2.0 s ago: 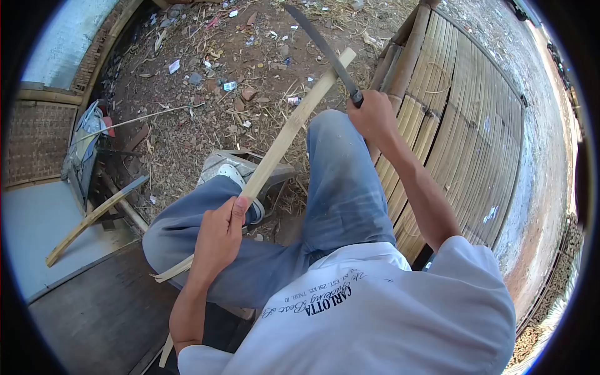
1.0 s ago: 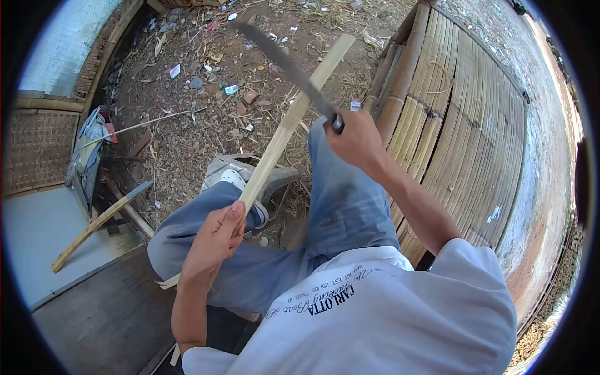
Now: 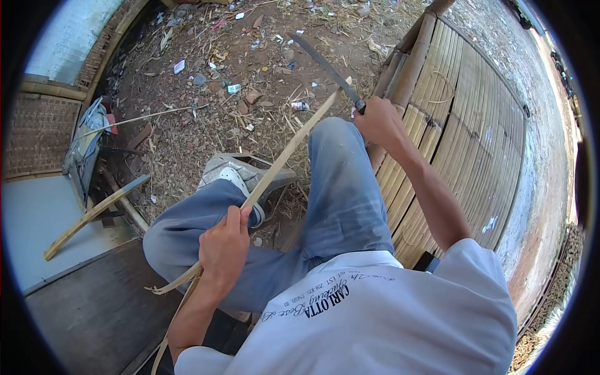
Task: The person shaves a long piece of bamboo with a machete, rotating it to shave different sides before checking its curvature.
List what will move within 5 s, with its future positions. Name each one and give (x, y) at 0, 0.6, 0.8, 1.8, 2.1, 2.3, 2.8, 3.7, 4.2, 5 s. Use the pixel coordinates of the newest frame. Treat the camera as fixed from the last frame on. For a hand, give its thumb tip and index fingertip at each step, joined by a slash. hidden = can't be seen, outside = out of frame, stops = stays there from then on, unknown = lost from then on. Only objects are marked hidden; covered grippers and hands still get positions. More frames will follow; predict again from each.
machete with black handle: (333, 74) (300, 91) (328, 77) (294, 107) (353, 79) (347, 94) (333, 108) (350, 99) (385, 54) (287, 129)
left hand: (246, 207)/(235, 222) (247, 208)/(235, 222) (248, 210)/(236, 223) (243, 192)/(237, 225) (242, 199)/(238, 228) (243, 200)/(240, 229) (245, 203)/(242, 226) (248, 204)/(244, 229) (241, 196)/(239, 230) (237, 192)/(229, 229)
right hand: (348, 120)/(359, 126) (337, 138)/(348, 144) (358, 112)/(369, 117) (325, 154)/(337, 159) (357, 97)/(346, 112) (358, 108)/(349, 128) (338, 122)/(342, 148) (352, 109)/(351, 132) (390, 61)/(384, 85) (355, 94)/(351, 119)

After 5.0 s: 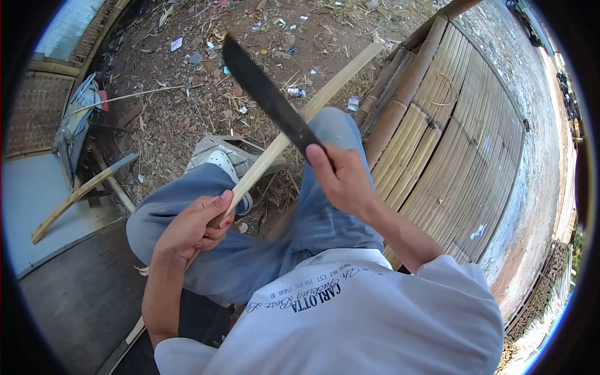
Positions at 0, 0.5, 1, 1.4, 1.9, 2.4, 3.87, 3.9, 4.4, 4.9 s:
long pale bamboo strip: (246, 184) (246, 183) (248, 191) (242, 195) (239, 196) (239, 195) (247, 199) (248, 199) (267, 175) (266, 170)
machete with black handle: (286, 117) (334, 91) (317, 109) (404, 85) (261, 156) (257, 151) (379, 99) (380, 97) (333, 124) (398, 95)
left hand: (227, 183)/(217, 222) (232, 187)/(228, 220) (233, 195)/(227, 221) (228, 199)/(224, 231) (228, 201)/(224, 225) (227, 199)/(221, 225) (227, 198)/(221, 234) (227, 198)/(222, 235) (260, 186)/(246, 209) (253, 176)/(248, 211)
right hand: (363, 88)/(355, 113) (354, 95)/(348, 118) (322, 123)/(326, 146) (407, 92)/(394, 96) (303, 187)/(289, 159) (295, 180)/(281, 157) (381, 103)/(355, 103) (381, 101)/(355, 101) (299, 131)/(299, 127) (385, 113)/(377, 115)

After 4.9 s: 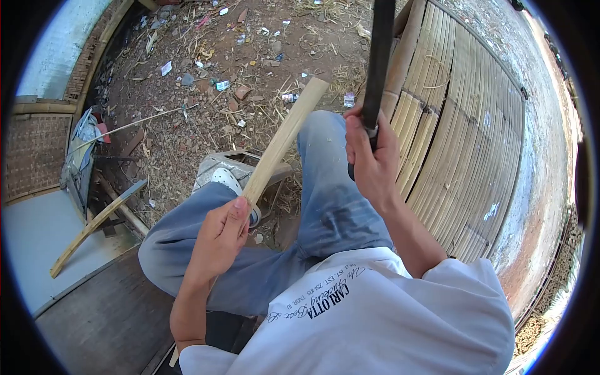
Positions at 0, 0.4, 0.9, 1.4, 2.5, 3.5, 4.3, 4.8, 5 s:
long pale bamboo strip: (255, 187) (246, 185) (257, 192) (249, 217) (219, 205) (222, 198) (244, 218) (218, 163) (216, 156)
machete with black handle: (374, 89) (352, 56) (342, 87) (363, 104) (334, 65) (265, 115) (326, 136) (349, 182) (350, 183)
left hand: (242, 195)/(244, 228) (232, 186)/(234, 223) (259, 203)/(247, 218) (239, 224)/(239, 246) (218, 216)/(210, 230) (220, 210)/(211, 226) (226, 225)/(215, 237) (217, 196)/(213, 178) (275, 201)/(278, 180)
right hand: (363, 111)/(357, 114) (354, 100)/(363, 99) (327, 103)/(321, 123) (325, 132)/(322, 118) (334, 108)/(345, 117) (288, 139)/(300, 136) (325, 194)/(326, 186) (325, 244)/(316, 239) (320, 247)/(312, 240)

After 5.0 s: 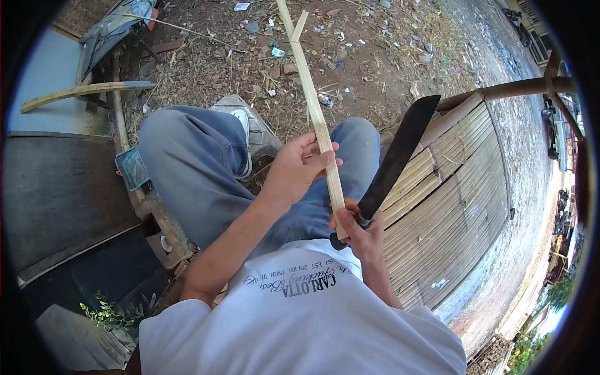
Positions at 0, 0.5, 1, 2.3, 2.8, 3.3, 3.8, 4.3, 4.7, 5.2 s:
long pale bamboo strip: (307, 82) (300, 87) (306, 82) (317, 87) (329, 103) (318, 104) (315, 115) (313, 116) (321, 127) (340, 116)
machete with black handle: (391, 169) (393, 189) (372, 145) (269, 134) (264, 153) (267, 156) (323, 96) (338, 87) (363, 112) (381, 119)
left hand: (332, 145)/(334, 136) (319, 133)/(321, 118) (296, 146)/(308, 151) (295, 153)/(295, 162) (298, 173)/(295, 179) (293, 179)/(294, 191) (276, 191)/(283, 207) (259, 214)/(266, 227) (246, 235)/(251, 246) (285, 163)/(276, 182)
right hand: (337, 209)/(329, 201) (327, 223)/(318, 211) (337, 191)/(336, 206) (324, 153)/(330, 148) (312, 176)/(320, 174) (316, 176)/(324, 171) (353, 137)/(359, 142) (349, 125)/(356, 128) (346, 109)/(335, 117) (330, 126)/(329, 133)

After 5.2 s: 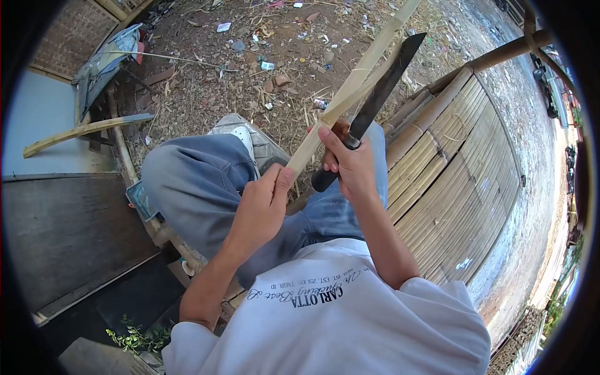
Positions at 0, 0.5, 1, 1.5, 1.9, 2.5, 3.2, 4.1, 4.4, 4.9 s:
long pale bamboo strip: (332, 112) (325, 76) (325, 76) (322, 71) (331, 74) (343, 81) (335, 61) (342, 74) (351, 77) (346, 70)
machete with black handle: (371, 108) (401, 102) (333, 68) (351, 51) (345, 72) (295, 106) (308, 72) (317, 84) (316, 85) (305, 83)
left hand: (289, 165)/(284, 186) (268, 125)/(254, 155) (268, 121)/(258, 153) (269, 117)/(263, 142) (278, 114)/(268, 142) (287, 123)/(275, 144) (288, 102)/(276, 119) (293, 109)/(280, 136) (297, 116)/(282, 138) (296, 111)/(280, 131)
right hand: (324, 124)/(325, 131) (360, 134)/(357, 148) (353, 104)/(362, 108) (359, 86)/(366, 94) (345, 125)/(351, 125) (336, 135)/(348, 135) (348, 96)/(355, 91) (348, 124)/(352, 97) (354, 124)/(366, 130) (355, 109)/(360, 106)

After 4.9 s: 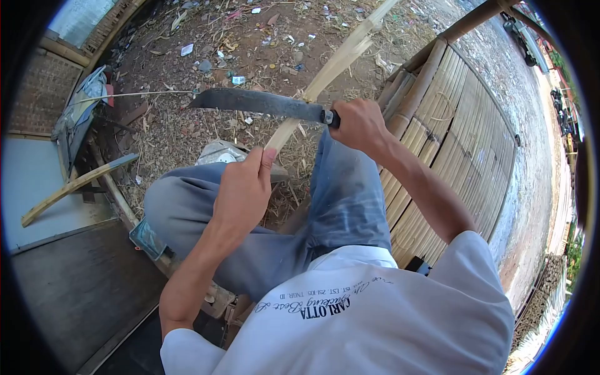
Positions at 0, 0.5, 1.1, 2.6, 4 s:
long pale bamboo strip: (316, 88) (316, 74) (319, 83) (329, 99) (324, 104)
machete with black handle: (277, 105) (284, 80) (286, 89) (290, 108) (324, 76)
left hand: (272, 148)/(261, 170) (275, 130)/(266, 154) (274, 144)/(263, 164) (272, 164)/(264, 184) (269, 170)/(261, 193)
right hand: (334, 122)/(339, 117) (338, 109)/(343, 106) (330, 121)/(337, 122) (338, 145)/(348, 148) (351, 111)/(361, 110)

